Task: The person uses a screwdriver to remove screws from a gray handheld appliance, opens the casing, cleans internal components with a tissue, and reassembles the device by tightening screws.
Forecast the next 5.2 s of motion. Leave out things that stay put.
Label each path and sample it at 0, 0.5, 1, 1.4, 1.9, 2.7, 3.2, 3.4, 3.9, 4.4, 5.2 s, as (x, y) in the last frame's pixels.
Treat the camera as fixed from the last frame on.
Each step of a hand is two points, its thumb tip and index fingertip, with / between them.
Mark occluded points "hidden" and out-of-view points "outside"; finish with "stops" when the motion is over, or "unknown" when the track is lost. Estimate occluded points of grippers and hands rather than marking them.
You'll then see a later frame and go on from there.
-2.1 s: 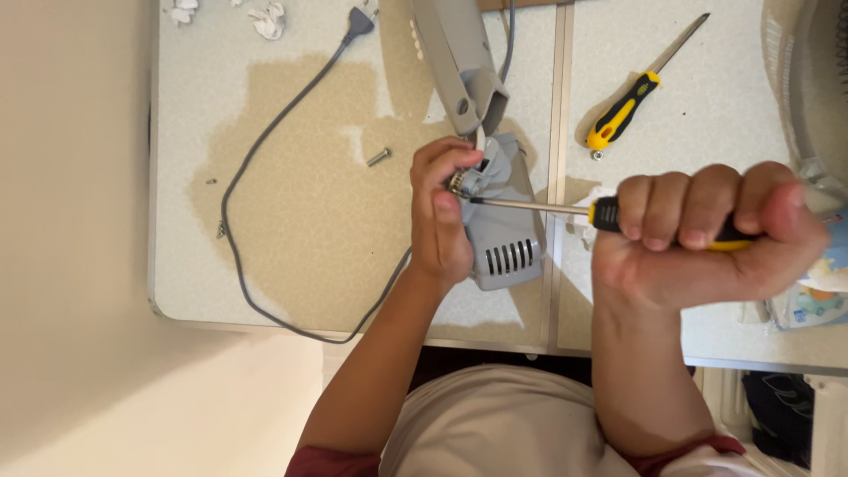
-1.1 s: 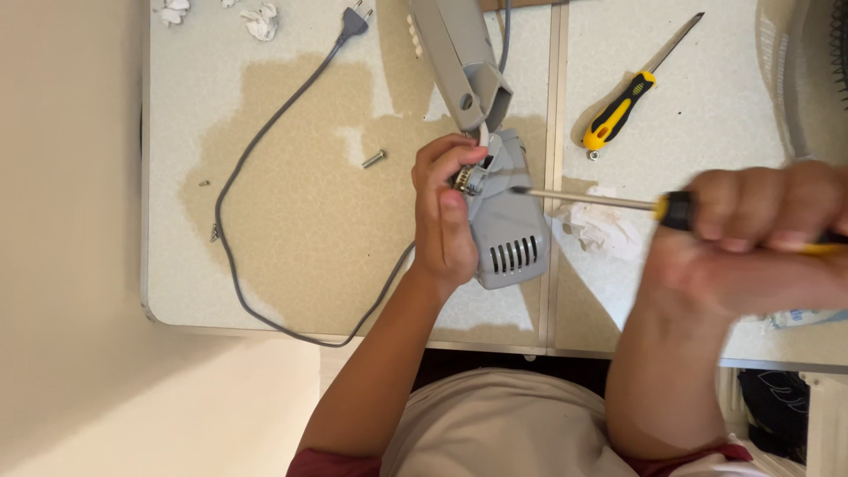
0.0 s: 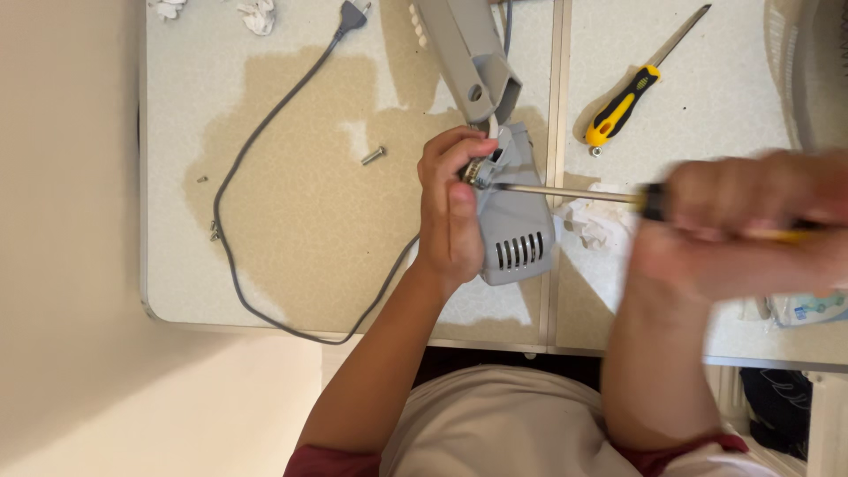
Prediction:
black and yellow Phillips screwdriver: (652, 201) (646, 195) (668, 200) (679, 162) (765, 156) (663, 203) stops
left hand: (458, 187)/(484, 145) (455, 192)/(481, 146) (460, 187)/(483, 141) (515, 198)/(491, 142) (506, 189)/(490, 145) (509, 190)/(497, 149) (510, 199)/(495, 147) (504, 188)/(499, 142) (505, 192)/(482, 139) (508, 197)/(486, 133) (514, 199)/(489, 136)
right hand: outside/(812, 221) outside/(787, 214) outside/(811, 218) outside/(827, 163) outside (584, 185)/(594, 157) (483, 196)/(497, 174) (494, 191)/(516, 162) (522, 173)/(522, 152) (515, 210)/(511, 190) (511, 210)/(516, 198)

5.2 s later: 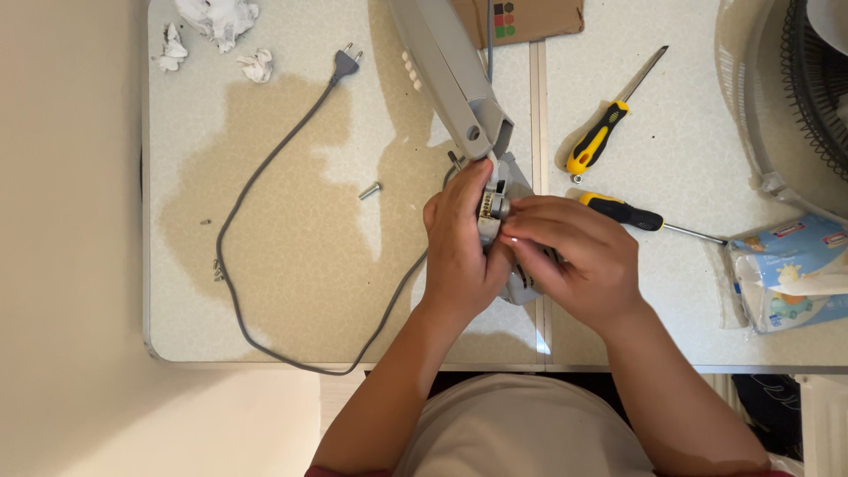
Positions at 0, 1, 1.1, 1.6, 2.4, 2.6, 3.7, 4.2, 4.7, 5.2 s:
gray fan motor housing with stand: (501, 229) (501, 230) (501, 230) (499, 232) (515, 227) (513, 222) (519, 223) (514, 222) stops
right hand: (508, 234)/(512, 223) (514, 238)/(500, 214) (512, 239)/(497, 211) (509, 228)/(491, 203) (546, 222)/(545, 203) (531, 239)/(527, 223) (517, 240)/(535, 183) (510, 228)/(514, 191) (508, 220)/(514, 204) (512, 228)/(515, 186)

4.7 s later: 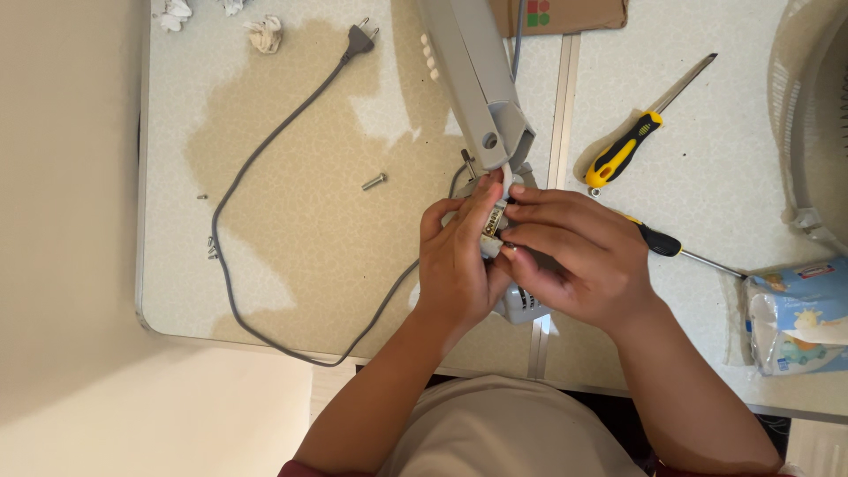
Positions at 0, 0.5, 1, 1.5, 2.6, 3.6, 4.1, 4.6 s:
gray fan motor housing with stand: (506, 241) (508, 244) (503, 245) (503, 241) (514, 253) (521, 260) stops
left hand: (519, 234)/(493, 188) (519, 240)/(494, 186) (520, 234)/(495, 186) (508, 225)/(499, 182) (508, 231)/(501, 181) (503, 236)/(509, 179) (511, 230)/(513, 177) (514, 227)/(502, 180)
right hand: (505, 244)/(513, 229) (508, 253)/(516, 211) (507, 240)/(512, 225) (501, 238)/(510, 222) (521, 245)/(510, 216) (523, 247)/(528, 226) (571, 232)/(545, 221) (558, 211)/(554, 204)

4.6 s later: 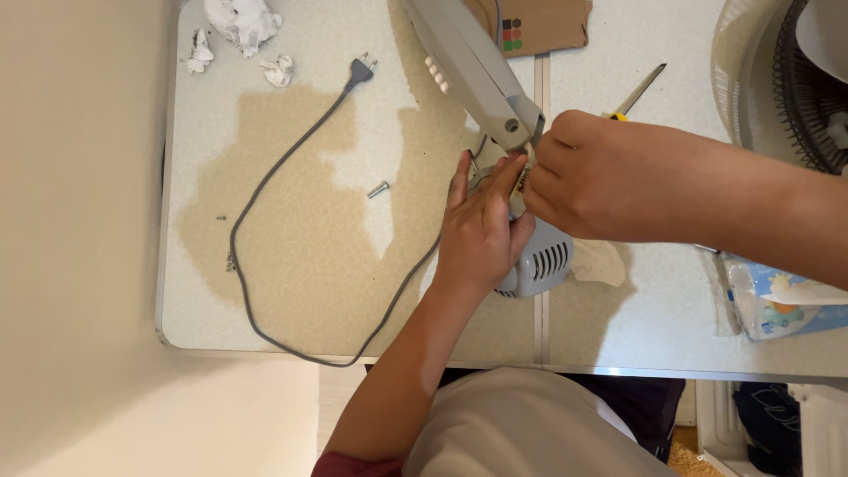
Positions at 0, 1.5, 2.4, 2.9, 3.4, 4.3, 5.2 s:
gray fan motor housing with stand: (538, 236) (518, 237) (525, 231) (522, 233) (514, 228) (512, 228) (524, 232)
left hand: (529, 205)/(517, 161) (532, 244)/(519, 168) (519, 238)/(519, 184) (513, 234)/(514, 180) (505, 229)/(492, 170) (517, 221)/(504, 170) (517, 214)/(506, 170)
right hand: (570, 180)/(566, 173) (527, 231)/(534, 214) (544, 228)/(554, 209) (527, 228)/(537, 205) (515, 237)/(537, 197) (519, 234)/(525, 215) (527, 207)/(540, 180)

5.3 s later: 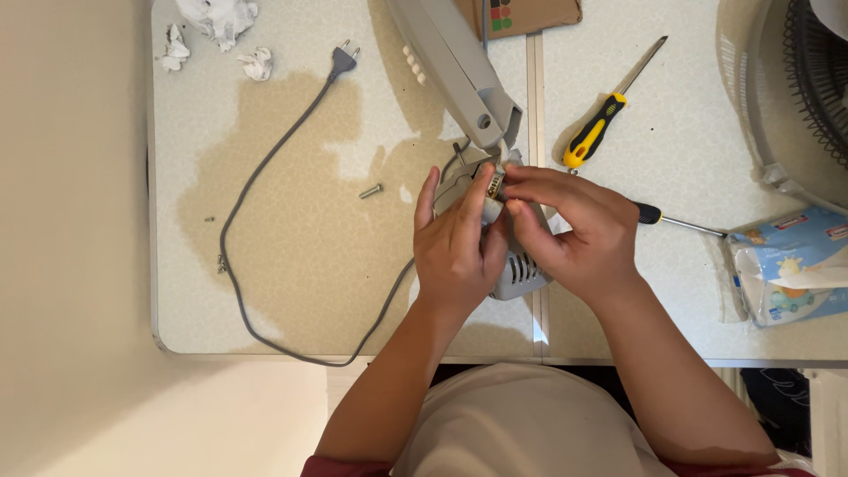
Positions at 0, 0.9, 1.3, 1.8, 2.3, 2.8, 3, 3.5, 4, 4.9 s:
gray fan motor housing with stand: (510, 228) (503, 228) (513, 226) (512, 223) (518, 217) (519, 221) (516, 224) (524, 236) (518, 238) (516, 257)
stained white tissue: hidden hidden (581, 226) (581, 226) (581, 226) (581, 226) (581, 226) (581, 226) (603, 237) (499, 218)
left hand: (500, 209)/(487, 164) (498, 202)/(485, 163) (501, 205)/(487, 165) (497, 209)/(478, 172) (500, 210)/(478, 168) (491, 222)/(475, 173) (494, 224)/(474, 171) (500, 239)/(491, 165) (499, 232)/(500, 173) (519, 231)/(504, 162)
right hand: (511, 200)/(516, 184) (505, 195)/(510, 181) (532, 199)/(542, 153) (536, 196)/(544, 149) (524, 200)/(537, 143) (506, 206)/(518, 146) (503, 211)/(519, 151) (603, 223)/(618, 183) (609, 246)/(612, 222) (510, 218)/(502, 191)

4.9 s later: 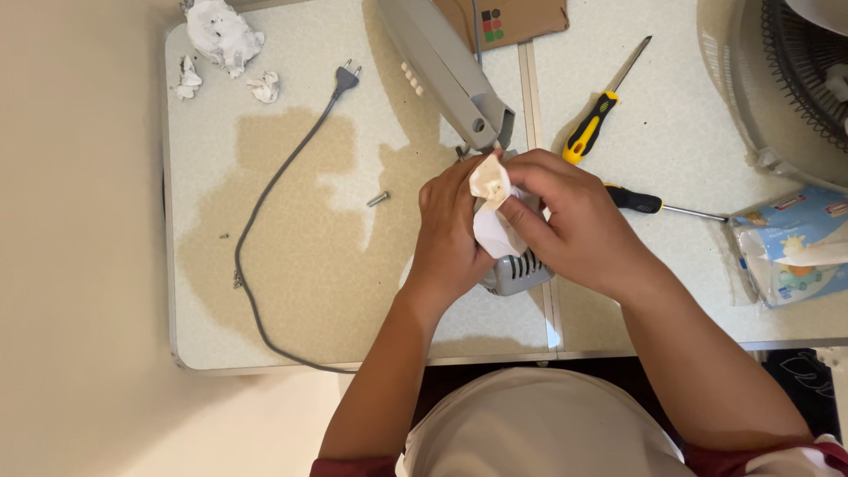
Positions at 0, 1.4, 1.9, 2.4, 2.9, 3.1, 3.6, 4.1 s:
gray fan motor housing with stand: (514, 245) (517, 215) (516, 216) (520, 223) stops
black and yellow Phillips screwdriver: (648, 204) (657, 195) (658, 190) (686, 153) (656, 191) (655, 190) (668, 190) (668, 190)
stained white tissue: (494, 205) (588, 230) (588, 230) (588, 230) (588, 230) (588, 230) (588, 230) (600, 191)
left hand: (516, 221)/(496, 155) (503, 206)/(481, 149) (497, 206)/(481, 158) (501, 215)/(483, 157) (505, 206)/(490, 155) (502, 208)/(486, 163) (503, 228)/(482, 157) (511, 236)/(475, 132)
right hand: (505, 206)/(496, 181) (630, 201)/(619, 151) (732, 185)/(770, 159) (664, 153)/(697, 99) (615, 190)/(626, 146) (613, 189)/(624, 148) (581, 228)/(600, 176) (621, 185)/(617, 157)

